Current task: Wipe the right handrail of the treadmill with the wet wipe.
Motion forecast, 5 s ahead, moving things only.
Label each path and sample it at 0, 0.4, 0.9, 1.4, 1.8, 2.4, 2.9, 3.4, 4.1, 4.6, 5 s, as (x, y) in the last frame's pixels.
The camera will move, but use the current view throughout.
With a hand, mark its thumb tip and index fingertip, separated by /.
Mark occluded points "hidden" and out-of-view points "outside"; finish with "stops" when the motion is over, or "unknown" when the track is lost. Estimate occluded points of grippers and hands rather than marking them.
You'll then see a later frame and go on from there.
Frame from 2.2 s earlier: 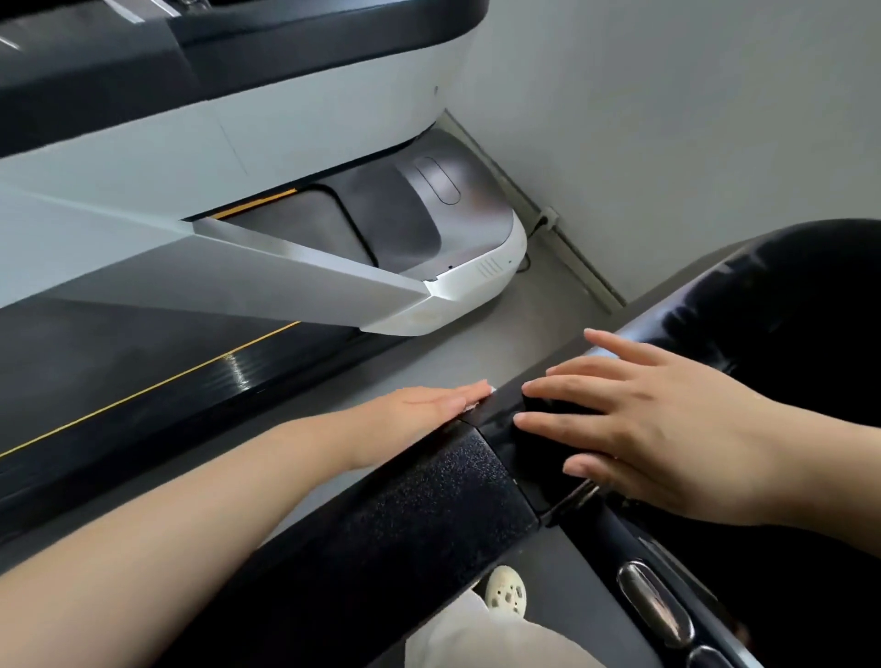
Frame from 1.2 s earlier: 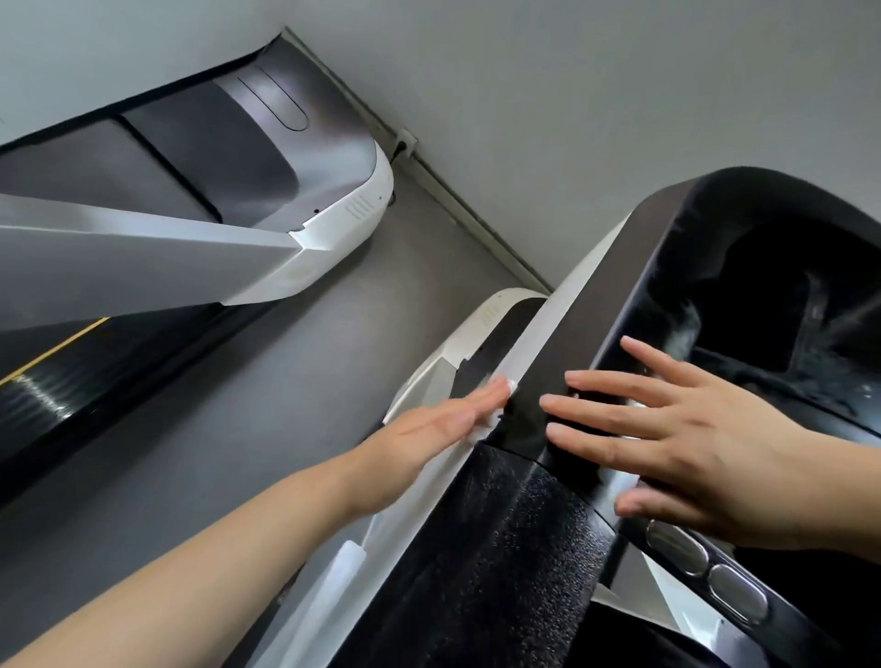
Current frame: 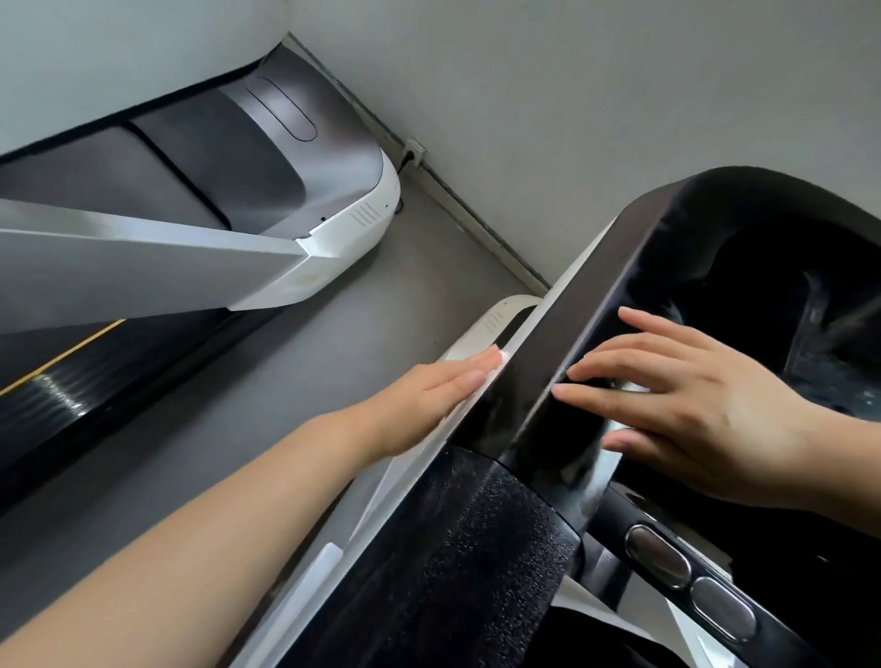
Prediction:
white wet wipe: (501, 358) (532, 323) (592, 283) (544, 311) (504, 339) (498, 346) (576, 293) (607, 260) (630, 227) (565, 270) (524, 321)
left hand: (489, 379)/(505, 356) (512, 354)/(535, 330) (577, 303)/(600, 274) (526, 320)/(561, 305) (517, 326)/(517, 338) (515, 329)/(514, 342) (554, 303)/(587, 282) (589, 275)/(614, 254) (618, 241)/(637, 219) (585, 254)/(576, 281) (545, 299)/(529, 330)
right hand: (586, 413)/(552, 378) (619, 392)/(580, 366) (625, 372)/(585, 346) (617, 348)/(582, 325) (617, 345)/(581, 320) (608, 341)/(577, 319) (640, 295)/(608, 273) (669, 248)/(644, 239) (675, 247)/(646, 237) (673, 242)/(641, 232) (673, 244)/(643, 226)

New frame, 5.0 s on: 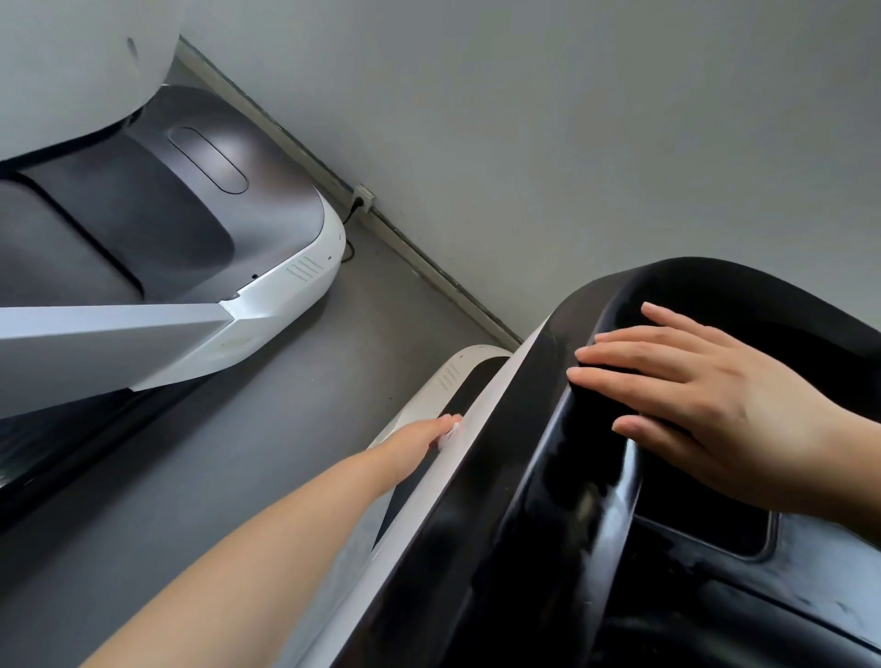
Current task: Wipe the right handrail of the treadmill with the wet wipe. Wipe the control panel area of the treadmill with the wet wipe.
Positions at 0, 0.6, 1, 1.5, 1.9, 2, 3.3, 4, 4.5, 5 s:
white wet wipe: (452, 431) (561, 334) (594, 307) (694, 278) (757, 260) (776, 271) outside outside outside outside
left hand: (470, 413)/(462, 433) (536, 358)/(567, 319) (582, 334)/(604, 298) (684, 268)/(688, 253) (758, 299)/(751, 286) (776, 314)/(779, 291) outside outside outside outside
right hand: (605, 401)/(568, 359) (626, 389)/(595, 356) (655, 357)/(626, 344) (751, 355)/(725, 330) (811, 398)/(808, 376) (840, 421)/(832, 388) outside outside outside outside

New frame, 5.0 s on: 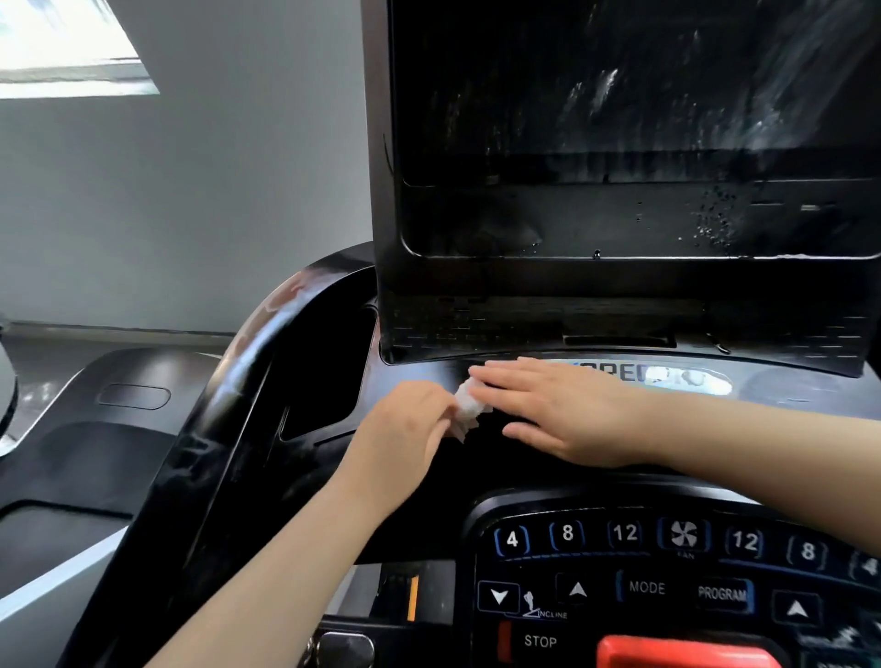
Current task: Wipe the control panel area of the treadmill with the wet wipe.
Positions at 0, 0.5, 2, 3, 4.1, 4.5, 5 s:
white wet wipe: (467, 408) (483, 420) (348, 445) (423, 355) (421, 333) (446, 316) (387, 337)
left hand: (444, 416)/(452, 408) (351, 529)/(382, 464) (331, 578)/(333, 525) (402, 433)/(411, 408) (399, 415)/(422, 369) (387, 417)/(422, 367) (381, 420)/(421, 370)
right hand: (494, 419)/(459, 375) (506, 437)/(490, 409) (401, 473)/(352, 446) (437, 388)/(418, 341) (430, 362)/(416, 316) (465, 347)/(463, 304) (400, 358)/(380, 322)

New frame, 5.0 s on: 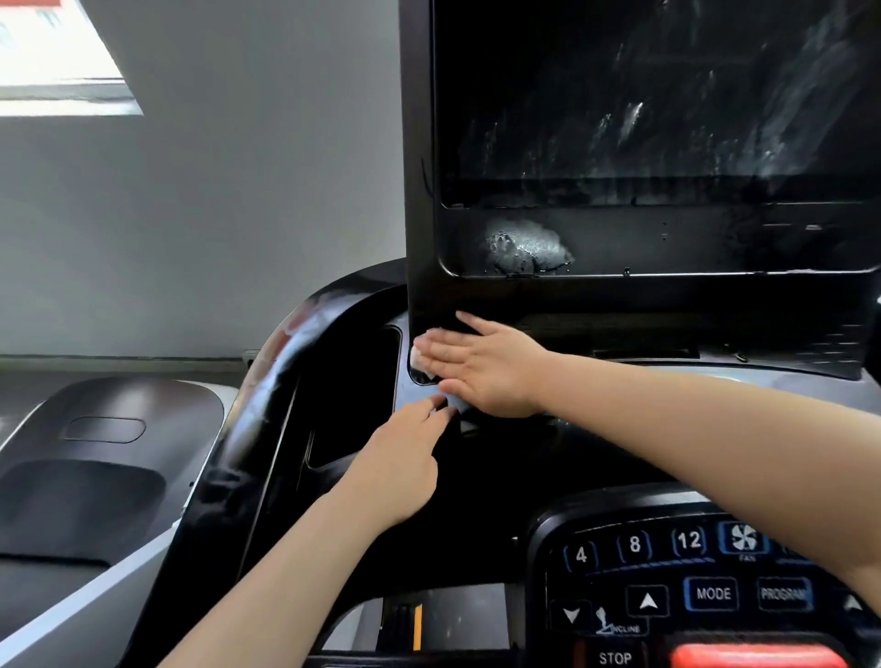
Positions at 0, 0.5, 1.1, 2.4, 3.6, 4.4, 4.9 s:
white wet wipe: (421, 358) (550, 402) (501, 425) (450, 550) outside (304, 657) (383, 657)
left hand: (421, 442)/(456, 390) (431, 470)/(458, 424) (460, 500)/(472, 432) outside outside outside outside
right hand: (438, 379)/(412, 343) (594, 439)/(536, 394) (562, 461)/(486, 425) (476, 527)/(446, 556) outside outside outside/(444, 630)

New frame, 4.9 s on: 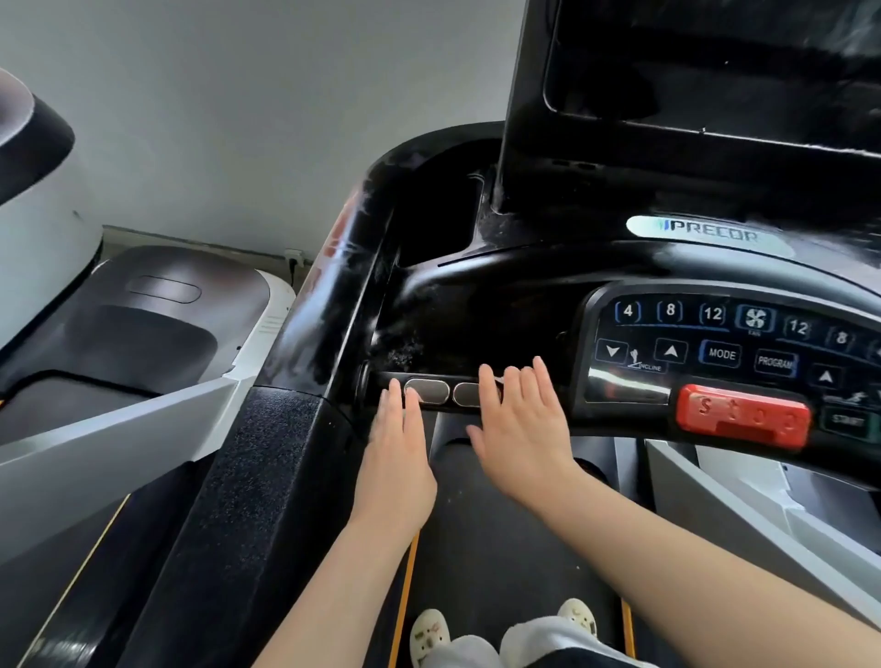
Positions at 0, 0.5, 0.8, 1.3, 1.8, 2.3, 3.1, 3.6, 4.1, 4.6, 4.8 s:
white wet wipe: (461, 375) (531, 376) (542, 377) (526, 404) (426, 386) (387, 376) (628, 310) (618, 304) (634, 312) (646, 354) (633, 320)
left hand: (407, 444)/(403, 376) (522, 447)/(533, 397) (561, 398)/(559, 382) (527, 414)/(526, 415) (420, 396)/(426, 401) (379, 424)/(399, 395) (611, 351)/(622, 323) (616, 335)/(614, 304) (616, 347)/(627, 309) (635, 368)/(644, 324) (605, 366)/(603, 327)
right hand: (480, 444)/(502, 379) (581, 431)/(553, 378) (616, 449)/(585, 394) (606, 453)/(584, 396) (599, 457)/(580, 397) (592, 461)/(576, 397) (663, 421)/(673, 362) (690, 427)/(700, 371) (703, 415)/(718, 360) (683, 407)/(678, 353) (628, 396)/(612, 347)

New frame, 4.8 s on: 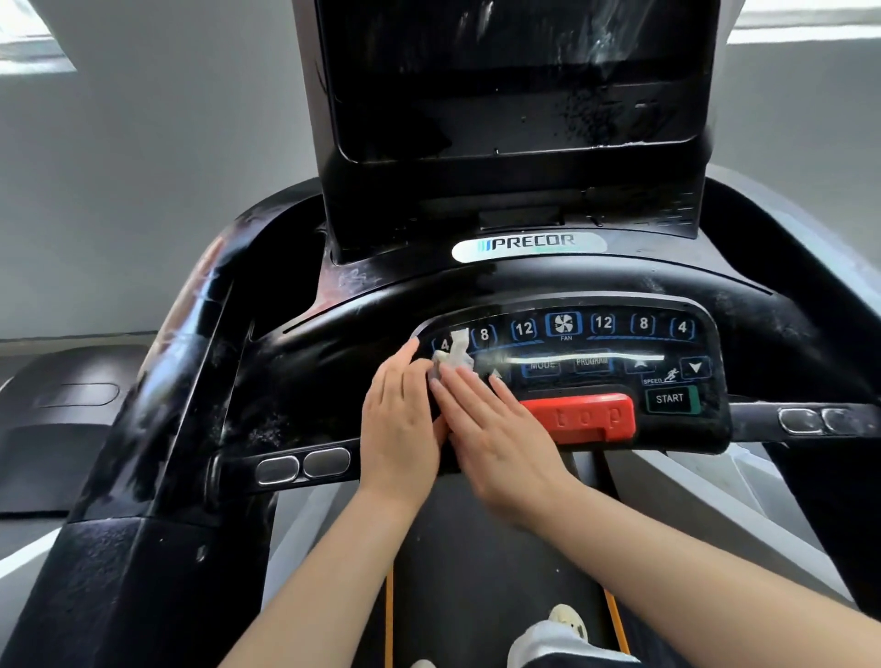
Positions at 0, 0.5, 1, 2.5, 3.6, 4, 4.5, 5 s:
white wet wipe: (454, 353) (533, 281) (586, 287) (452, 345) (409, 464) (486, 359) (548, 335) (559, 373)
left hand: (441, 403)/(428, 365) (443, 427)/(417, 365) (445, 417)/(419, 358) (397, 474)/(399, 404) (358, 462)/(376, 383) (394, 474)/(419, 392) (394, 455)/(432, 372) (437, 452)/(480, 381)
right hand: (460, 430)/(445, 382) (493, 328)/(515, 276) (536, 336)/(570, 283) (438, 420)/(456, 362) (469, 489)/(419, 464) (478, 436)/(487, 368) (521, 397)/(546, 342) (559, 418)/(560, 392)

